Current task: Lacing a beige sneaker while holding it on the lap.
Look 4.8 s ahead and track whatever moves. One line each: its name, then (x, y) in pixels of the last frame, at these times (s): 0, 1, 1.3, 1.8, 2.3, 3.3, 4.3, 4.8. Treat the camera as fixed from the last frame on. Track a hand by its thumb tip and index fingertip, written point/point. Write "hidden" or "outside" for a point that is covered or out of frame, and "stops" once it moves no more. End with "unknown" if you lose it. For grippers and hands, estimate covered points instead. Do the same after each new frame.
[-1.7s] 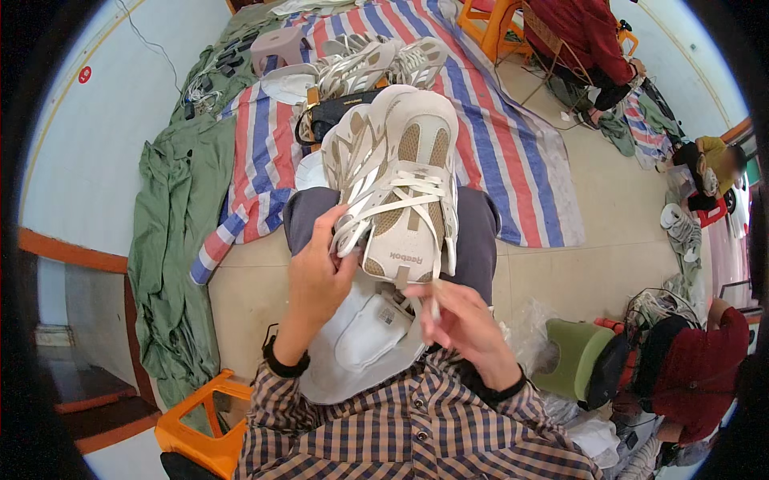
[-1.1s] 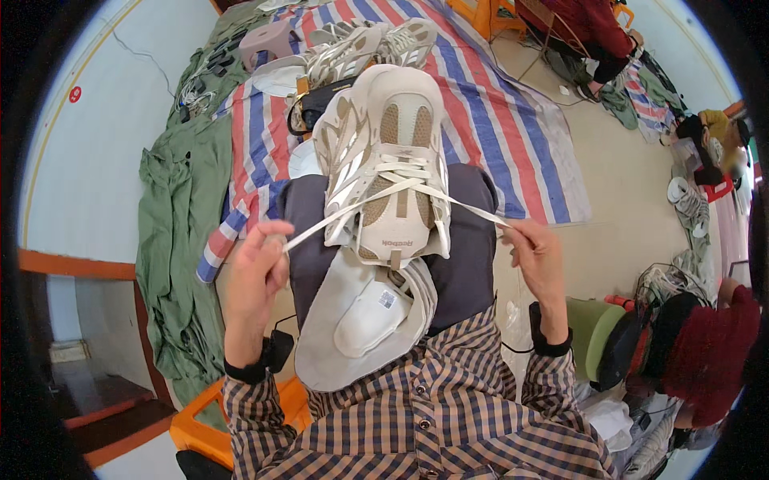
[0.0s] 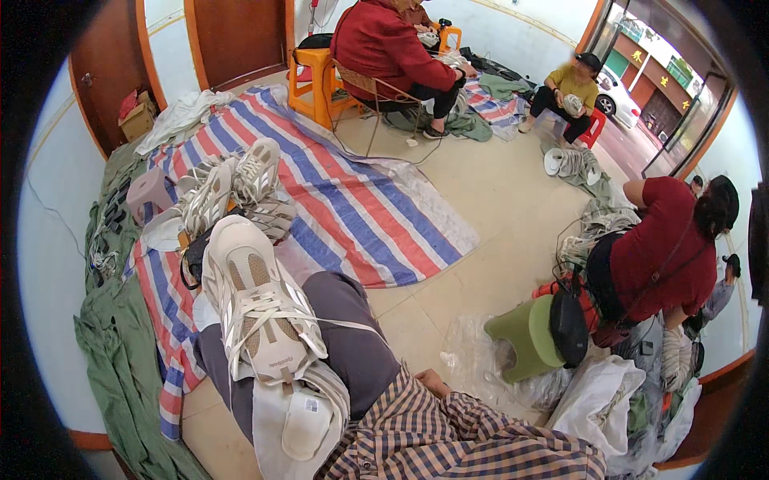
left hand: (248, 422)/(251, 427) (269, 421)/(272, 425) (262, 418)/(266, 422) (268, 478)/(273, 479) outside (258, 456)/(264, 456) (235, 321)/(235, 308) (244, 318)/(244, 312)
right hand: (410, 380)/(410, 380) (449, 411)/(452, 415) (416, 385)/(421, 386) (380, 288)/(374, 281) (296, 293)/(294, 284) (300, 306)/(301, 300) (316, 327)/(298, 302) (315, 326)/(299, 302)

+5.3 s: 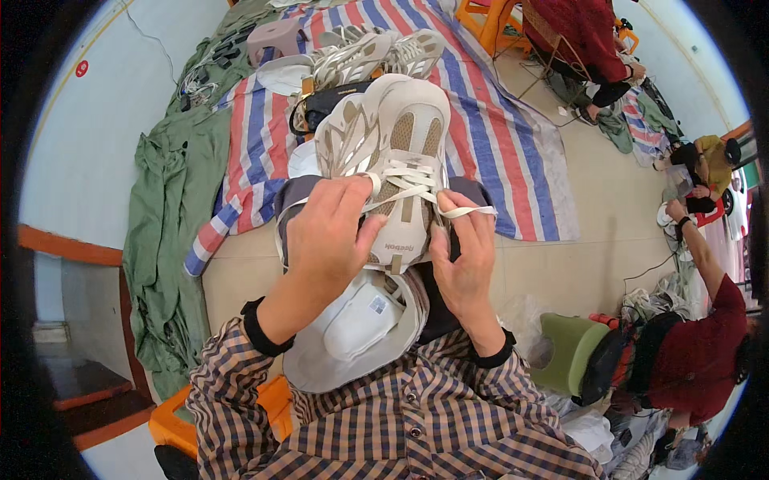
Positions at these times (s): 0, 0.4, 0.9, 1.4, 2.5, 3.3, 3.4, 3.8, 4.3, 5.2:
white shoelace: (408, 184) (405, 185) (405, 201) (402, 206) (400, 187) (400, 187) (400, 187) (400, 187) (401, 176) (399, 198)
left hand: (370, 212)/(370, 185) (356, 203)/(363, 181) (342, 211)/(352, 194) (341, 222)/(351, 206) (416, 321)/(423, 303) (402, 304)/(411, 302) (399, 296)/(408, 287) (407, 253)/(414, 212) (417, 224)/(418, 198) (405, 342)/(404, 337)
right hand: (441, 230)/(444, 193) (451, 229)/(455, 199) (391, 274)/(376, 246) (377, 225)/(370, 227) (461, 266)/(435, 265) (449, 266)/(428, 262) (452, 265)/(436, 255) (440, 235)/(455, 184) (443, 230)/(448, 187) (455, 255)/(463, 225)

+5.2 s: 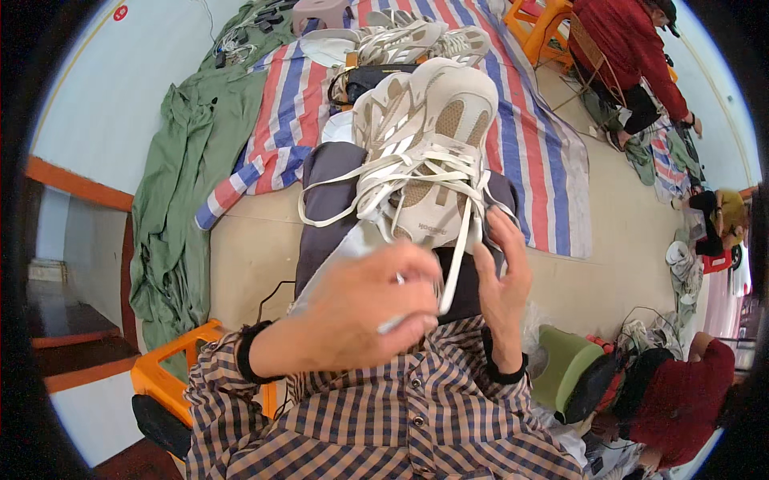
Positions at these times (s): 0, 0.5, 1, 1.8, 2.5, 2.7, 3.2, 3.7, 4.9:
left hand: (423, 320)/(423, 314) (411, 307)/(401, 307) (435, 325)/(424, 323) (439, 327)/(426, 323) (307, 256)/(307, 253) (359, 242)/(355, 239) (418, 183)/(418, 165) (418, 177)/(405, 180) (416, 212)/(417, 203)
right hand: (480, 245)/(492, 216) (406, 243)/(406, 198) (426, 199)/(422, 176) (405, 214)/(422, 174) (567, 300)/(554, 309) (518, 303)/(512, 298) (472, 256)/(467, 243) (638, 319)/(644, 289) (475, 233)/(478, 210)

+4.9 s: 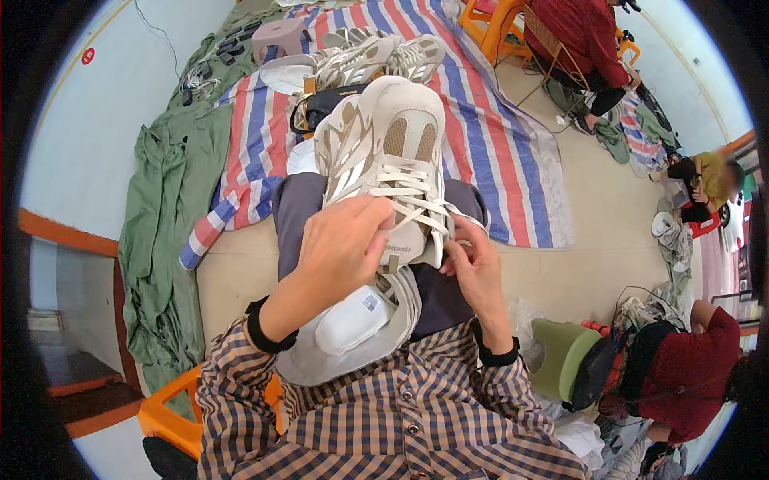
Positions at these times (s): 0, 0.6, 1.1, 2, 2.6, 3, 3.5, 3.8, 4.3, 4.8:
left hand: (381, 232)/(380, 223) (205, 282)/(208, 278) (229, 289)/(230, 277) (312, 282)/(317, 270) (161, 257)/(173, 265) (318, 246)/(318, 214) (355, 218)/(349, 213) (332, 225)/(326, 223) (347, 230)/(337, 210) (372, 238)/(367, 193)
right hand: (446, 242)/(446, 220) (476, 214)/(471, 197) (451, 220)/(448, 200) (458, 190)/(456, 170) (450, 205)/(451, 190) (483, 258)/(465, 273) (512, 258)/(502, 275) (487, 272)/(475, 274) (487, 260)/(478, 236) (457, 245)/(473, 206)

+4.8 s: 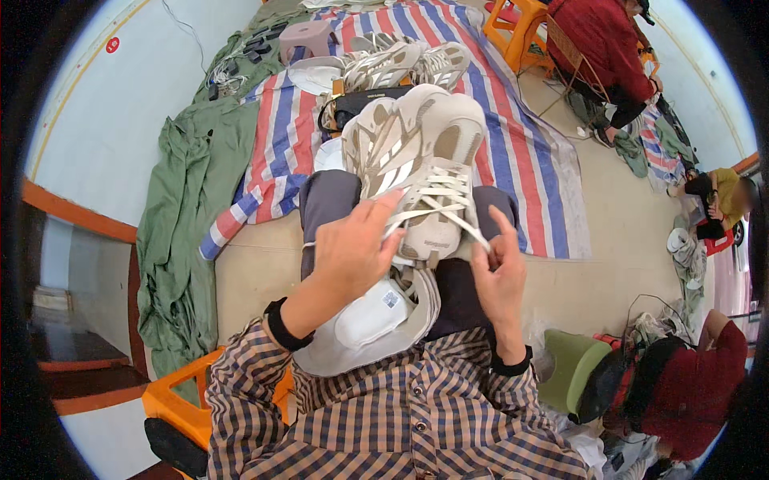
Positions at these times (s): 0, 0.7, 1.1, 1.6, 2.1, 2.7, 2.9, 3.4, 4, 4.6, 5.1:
beige sneaker upper: (441, 180) (427, 179) (427, 179) (427, 179) (422, 185) (423, 185) (426, 185) (398, 184) (394, 181) (380, 171) (381, 175)
white shoelace: (437, 200) (427, 197) (420, 199) (425, 203) (431, 202) (428, 198) (437, 197) (427, 199) (422, 195) (419, 188) (416, 193)
left hand: (395, 237)/(392, 194) (191, 264)/(195, 253) (231, 324)/(232, 315) (249, 259)/(255, 256) (339, 219)/(342, 216) (383, 196)/(384, 189) (392, 196)/(396, 189) (383, 217)/(391, 204) (367, 208)/(378, 186) (371, 213)/(387, 203) (375, 214)/(394, 199)
right hand: (476, 248)/(493, 211) (574, 297)/(574, 290) (544, 330)/(544, 325) (511, 228)/(499, 230) (471, 209)/(477, 238) (464, 206)/(466, 219) (467, 209)/(468, 218) (445, 239)/(462, 215) (447, 241)/(458, 207) (442, 236)/(452, 205) (443, 236)/(452, 208)

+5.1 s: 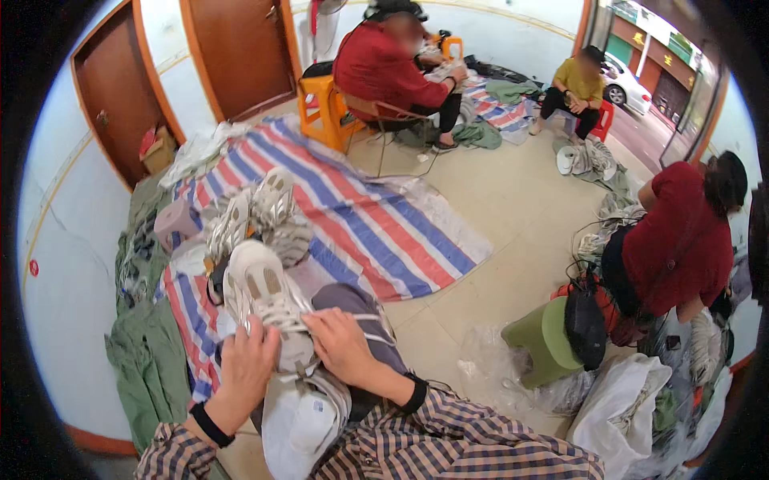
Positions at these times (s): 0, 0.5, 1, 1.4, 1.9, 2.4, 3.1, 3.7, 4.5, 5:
beige sneaker upper: (274, 310) (296, 296) (295, 297) (298, 296) (302, 293) (299, 287) (295, 291) (298, 284) (303, 287) (296, 293)
left hand: (263, 347)/(267, 331) (266, 342)/(255, 326) (252, 319)/(244, 310) (268, 345)/(255, 328) (262, 338)/(262, 325) (276, 338)/(270, 330) (306, 365)/(302, 350) (311, 329)/(305, 319) (321, 353)/(316, 353) (313, 343)/(304, 338)
right hand: (319, 336)/(308, 313) (328, 328)/(312, 306) (329, 328)/(314, 306) (329, 326)/(313, 305) (329, 324)/(313, 305) (328, 326)/(312, 306) (330, 327)/(316, 305) (333, 324)/(317, 304) (336, 332)/(320, 307) (329, 312)/(328, 306)

